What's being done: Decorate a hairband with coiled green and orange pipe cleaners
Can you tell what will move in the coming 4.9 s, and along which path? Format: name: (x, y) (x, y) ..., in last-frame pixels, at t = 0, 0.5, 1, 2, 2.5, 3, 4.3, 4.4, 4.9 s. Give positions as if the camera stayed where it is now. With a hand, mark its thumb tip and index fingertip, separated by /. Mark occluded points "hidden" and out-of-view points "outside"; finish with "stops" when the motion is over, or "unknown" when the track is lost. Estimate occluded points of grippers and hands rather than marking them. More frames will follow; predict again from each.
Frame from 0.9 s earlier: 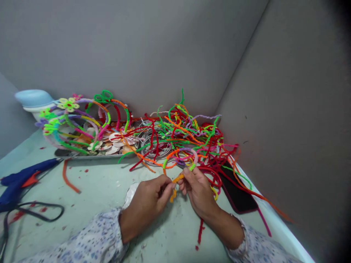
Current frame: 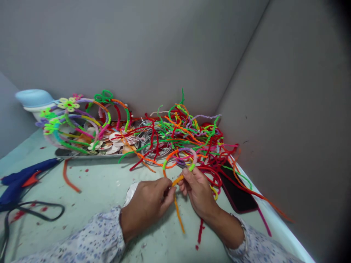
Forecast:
multicolored fuzzy hairband: (181, 150) (180, 151) (180, 151) (178, 152) (178, 151) (178, 150) (187, 150) (189, 147) (188, 145)
light orange pipe cleaner: (176, 200) (175, 191) (177, 184) (171, 193) (172, 193) (176, 186) (174, 180) (176, 177) (170, 184)
left hand: (172, 190)/(170, 193) (171, 191)/(168, 195) (169, 194)/(169, 199) (173, 186)/(173, 196) (172, 189)/(169, 199) (171, 192)/(166, 198) (168, 185)/(167, 191) (168, 179)/(166, 190) (173, 177)/(174, 185)

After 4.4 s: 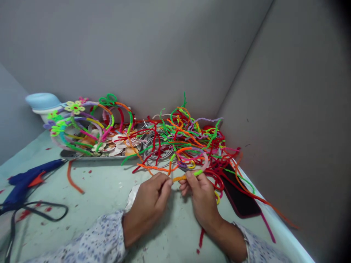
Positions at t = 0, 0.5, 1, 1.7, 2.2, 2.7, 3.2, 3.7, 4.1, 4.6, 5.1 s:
multicolored fuzzy hairband: (192, 149) (191, 147) (185, 151) (180, 157) (181, 158) (207, 136) (210, 153) (186, 168) (118, 195) (116, 204) (119, 205)
light orange pipe cleaner: (179, 179) (173, 186) (180, 180) (180, 181) (180, 180) (175, 173) (169, 175) (165, 178) (164, 177) (164, 176) (163, 173)
yellow-handled scissors: (217, 196) (217, 196) (217, 196) (217, 196) (217, 196) (217, 196) (217, 196) (217, 196) (197, 181) (198, 182) (188, 186)
left hand: (171, 181)/(169, 192) (176, 179)/(176, 187) (173, 187)/(174, 190) (171, 191)/(174, 192) (172, 189)/(175, 188) (170, 173)/(172, 184) (165, 171)/(166, 174) (167, 170)/(168, 176) (167, 170)/(169, 169) (166, 169)/(165, 171) (165, 170)/(164, 169)
right hand: (188, 172)/(186, 179) (190, 171)/(187, 177) (189, 171)/(185, 178) (188, 171)/(185, 178) (188, 171)/(187, 177) (184, 178)/(182, 175) (176, 189)/(171, 181) (176, 191)/(164, 179) (208, 180)/(198, 173) (205, 183)/(192, 167) (190, 190)/(183, 174)

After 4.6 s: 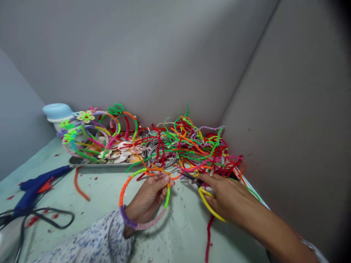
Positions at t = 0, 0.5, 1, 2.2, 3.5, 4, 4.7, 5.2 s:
multicolored fuzzy hairband: (123, 213) (125, 213) (128, 221) (129, 221) (128, 228) (129, 226) (151, 163) (150, 179)
light orange pipe cleaner: (168, 184) (168, 182) (173, 189) (172, 193) (177, 200) (178, 198) (188, 174) (185, 178)
yellow-handled scissors: (202, 191) (192, 195) (188, 195) (189, 197) (197, 213) stops
left hand: (170, 177)/(170, 179) (169, 178)/(168, 177) (175, 183)/(175, 184) (175, 186)/(174, 186) (182, 194)/(184, 194) (182, 193)/(182, 193) (168, 179)/(169, 172) (164, 173)/(168, 175)
right hand: (209, 193)/(196, 176) (194, 199)/(187, 182) (189, 199)/(184, 184) (187, 197)/(186, 189) (180, 186)/(178, 190) (180, 186)/(179, 188) (194, 171)/(195, 170) (192, 177)/(190, 174)

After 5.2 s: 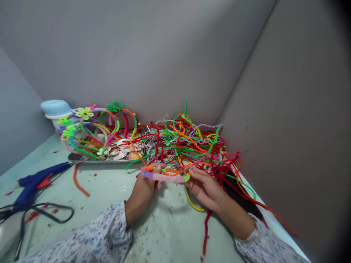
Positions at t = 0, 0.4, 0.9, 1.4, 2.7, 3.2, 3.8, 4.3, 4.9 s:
multicolored fuzzy hairband: (149, 175) (165, 146) (169, 140) (170, 151) (171, 171) (171, 172) (173, 159) (184, 149) (184, 147)
light orange pipe cleaner: (183, 173) (185, 168) (182, 180) (186, 194) (184, 227) (188, 227) (185, 204) (185, 190) (185, 188)
left hand: (163, 168)/(167, 170) (164, 168)/(166, 169) (164, 171)/(166, 176) (156, 166)/(163, 172) (165, 168)/(163, 182) (166, 171)/(164, 178) (158, 164)/(166, 174) (180, 192)/(180, 194) (182, 194)/(178, 199)
right hand: (190, 173)/(188, 169) (186, 172)/(185, 176) (183, 173)/(179, 176) (189, 171)/(184, 173) (184, 173)/(182, 184) (187, 171)/(179, 179) (191, 166)/(186, 175) (200, 162)/(193, 167) (199, 163)/(193, 167)

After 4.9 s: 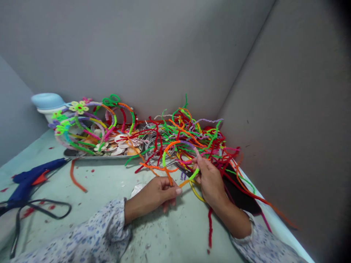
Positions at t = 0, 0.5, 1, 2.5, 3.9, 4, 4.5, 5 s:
multicolored fuzzy hairband: (183, 142) (183, 143) (183, 143) (187, 142) (188, 141) (188, 142) (194, 145) (173, 129)
light orange pipe cleaner: (184, 183) (184, 183) (184, 185) (187, 185) (185, 187) (185, 186) (183, 187) (171, 171)
left hand: (182, 190)/(178, 195) (182, 188)/(176, 199) (181, 188)/(183, 204) (175, 180)/(182, 186) (178, 190)/(177, 190) (178, 190)/(176, 189) (177, 190)/(174, 190) (164, 176)/(162, 174)
right hand: (199, 158)/(193, 162) (199, 158)/(192, 163) (198, 158)/(194, 168) (203, 155)/(198, 153) (204, 156)/(200, 151) (203, 156)/(199, 151) (205, 152)/(199, 147) (200, 155)/(193, 153)

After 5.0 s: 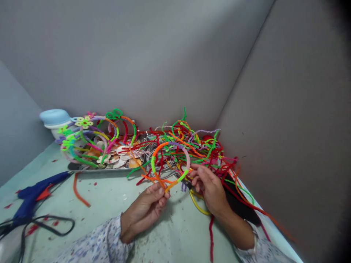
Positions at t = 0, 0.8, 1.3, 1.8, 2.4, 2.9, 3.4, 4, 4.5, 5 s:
multicolored fuzzy hairband: (173, 144) (172, 153) (159, 189) (165, 183) (169, 187) (169, 188) (169, 187) (173, 194) (172, 197) (172, 197)
light orange pipe cleaner: (172, 186) (186, 202) (184, 241) (183, 241) (184, 250) (186, 250) (184, 248) (187, 256) stops
pink pipe cleaner: (191, 174) (191, 174) (191, 174) (191, 174) (191, 174) (191, 174) (191, 174) (188, 174) (176, 179) (176, 181)
left hand: (166, 191)/(163, 188) (150, 171)/(165, 176) (163, 180)/(165, 179) (165, 184)/(165, 180) (167, 186)/(168, 183) (166, 184)/(169, 183) (164, 182)/(170, 183) (170, 191)/(176, 194) (170, 177)/(171, 169) (171, 181)/(173, 182)
right hand: (200, 169)/(192, 166) (190, 184)/(188, 191) (178, 215)/(182, 220) (180, 209)/(186, 217) (179, 201)/(187, 209) (179, 195)/(185, 208) (182, 194)/(187, 206) (192, 176)/(189, 164) (188, 180)/(183, 176) (190, 183)/(183, 176)

